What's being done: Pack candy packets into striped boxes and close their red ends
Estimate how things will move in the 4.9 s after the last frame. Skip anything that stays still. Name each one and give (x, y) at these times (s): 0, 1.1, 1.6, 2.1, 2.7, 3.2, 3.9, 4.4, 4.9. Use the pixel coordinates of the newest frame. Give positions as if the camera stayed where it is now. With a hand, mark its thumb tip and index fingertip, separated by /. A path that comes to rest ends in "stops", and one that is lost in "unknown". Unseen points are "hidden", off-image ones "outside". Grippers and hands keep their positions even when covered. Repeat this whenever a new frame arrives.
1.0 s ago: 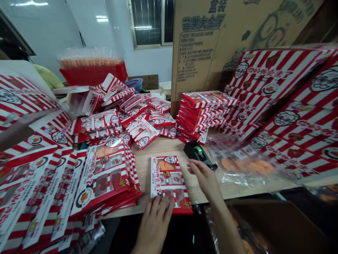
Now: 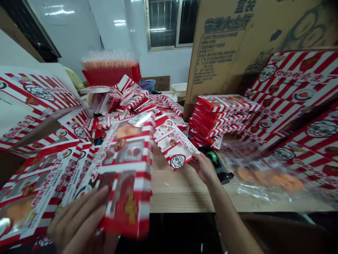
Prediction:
red-and-white striped candy box: (123, 173) (122, 164) stops
red-and-white striped candy box: (174, 145) (198, 188) (194, 189) (212, 242) (194, 247) (195, 249) outside outside outside
clear plastic candy packet: (267, 174) (278, 174) hidden hidden (179, 182) (195, 169) (222, 192) outside hidden
left hand: (110, 202)/(106, 197) (172, 182)/(170, 170) (165, 173)/(166, 164) (181, 185)/(180, 182) (172, 198)/(174, 198) (175, 199)/(172, 207) (184, 211)/(178, 222) (176, 203)/(171, 206) (195, 209)/(188, 188)
right hand: (191, 150)/(191, 151) (286, 184)/(324, 199) unknown

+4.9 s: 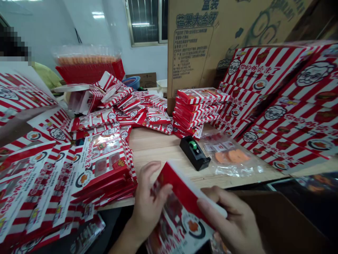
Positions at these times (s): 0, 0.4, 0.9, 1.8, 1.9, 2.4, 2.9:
red-and-white striped candy box: (180, 215) (167, 164) (169, 168) (171, 172) (170, 172) (170, 174) (173, 172)
left hand: (170, 190)/(164, 173) (159, 174)/(153, 159) (146, 166)/(152, 162) (155, 167)/(160, 165) (155, 165)/(158, 162) (157, 180)/(160, 179) (157, 176)/(160, 174)
right hand: (199, 197)/(211, 217) (167, 174)/(163, 168) (192, 161)/(187, 154) (182, 164)/(182, 158) (183, 164)/(182, 161) (187, 181)/(184, 177) (202, 153)/(202, 158)

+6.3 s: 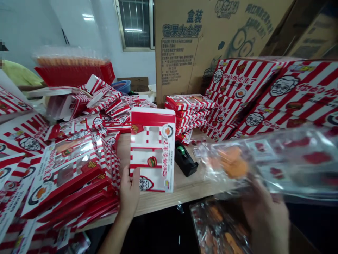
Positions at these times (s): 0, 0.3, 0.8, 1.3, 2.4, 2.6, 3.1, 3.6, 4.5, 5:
red-and-white striped candy box: (152, 150) (167, 203) (175, 198) (169, 168) (173, 176) (173, 176) (169, 174) (169, 176) (153, 174) (151, 170)
clear plastic candy packet: (264, 162) (263, 170) (223, 147) hidden (199, 124) (192, 124) (166, 176) (161, 168) (151, 153) (149, 162)
left hand: (138, 169)/(135, 165) (144, 205)/(143, 198) (144, 201)/(145, 192) (152, 172)/(152, 151) (160, 163)/(154, 157) (162, 167)/(160, 165) (153, 162)/(144, 144) (156, 150)/(154, 155) (138, 161)/(123, 154) (125, 162)/(131, 157)
right hand: (250, 179)/(254, 172) (236, 168)/(240, 166) (215, 167)/(208, 159) unknown

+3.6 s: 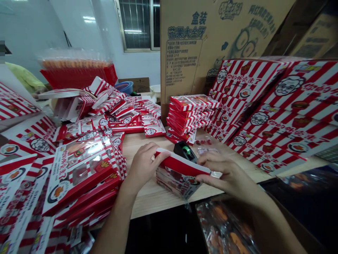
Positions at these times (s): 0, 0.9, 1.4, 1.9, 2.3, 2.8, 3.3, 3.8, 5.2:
red-and-white striped candy box: (181, 175) (164, 172) (162, 169) (163, 173) (163, 174) (162, 173) (158, 173) (158, 172) (161, 167)
clear plastic candy packet: (173, 166) (164, 151) (162, 161) hidden hidden hidden hidden hidden hidden
left hand: (166, 150)/(163, 155) (150, 160)/(135, 154) (137, 162)/(141, 157) (145, 163)/(149, 168) (148, 163)/(148, 159) (144, 171)/(145, 170) (141, 173)/(146, 171) (145, 175)/(142, 169) (150, 170)/(152, 168)
right hand: (196, 179)/(199, 179) (185, 155)/(184, 145) (181, 156)/(180, 149) (177, 164)/(177, 167) (174, 162)/(173, 162) (167, 164)/(164, 163) (163, 167)/(156, 168) (164, 168)/(158, 167) (180, 163)/(175, 160)

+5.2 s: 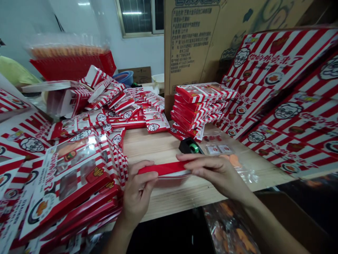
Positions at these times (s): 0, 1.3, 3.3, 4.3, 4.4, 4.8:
red-and-white striped candy box: (165, 171) (174, 174) (60, 187) stops
red-and-white striped candy box: (156, 121) (156, 121) (158, 153) (168, 196) (169, 201) (175, 205)
clear plastic candy packet: (226, 155) (226, 155) (226, 155) (231, 172) (230, 170) (234, 173)
left hand: (152, 177)/(155, 176) (162, 179)/(160, 176) (155, 202)/(160, 192) unknown
right hand: (191, 171)/(185, 167) (209, 170)/(210, 176) (165, 173)/(167, 162) (234, 197)/(232, 185) (227, 194)/(228, 178) (245, 194)/(232, 181)

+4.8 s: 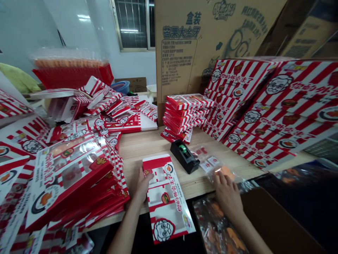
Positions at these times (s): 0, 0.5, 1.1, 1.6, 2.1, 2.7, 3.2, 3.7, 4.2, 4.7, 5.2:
red-and-white striped candy box: (166, 198) (171, 205) (183, 241) outside outside outside outside (189, 251) outside (187, 200) (163, 165)
clear plastic candy packet: (217, 169) (214, 167) (206, 161) (197, 197) (211, 162) (208, 200) (201, 200) (186, 202) outside (169, 190) (163, 157)
left hand: (154, 174)/(148, 164) (159, 184)/(156, 175) (159, 213)/(158, 214) (162, 226)/(157, 247) (154, 223)/(152, 229) (170, 237)/(161, 250) (172, 232)/(166, 231) (162, 219)/(155, 219) (162, 216)/(157, 229) (190, 231)/(189, 206) (149, 170)/(133, 158)

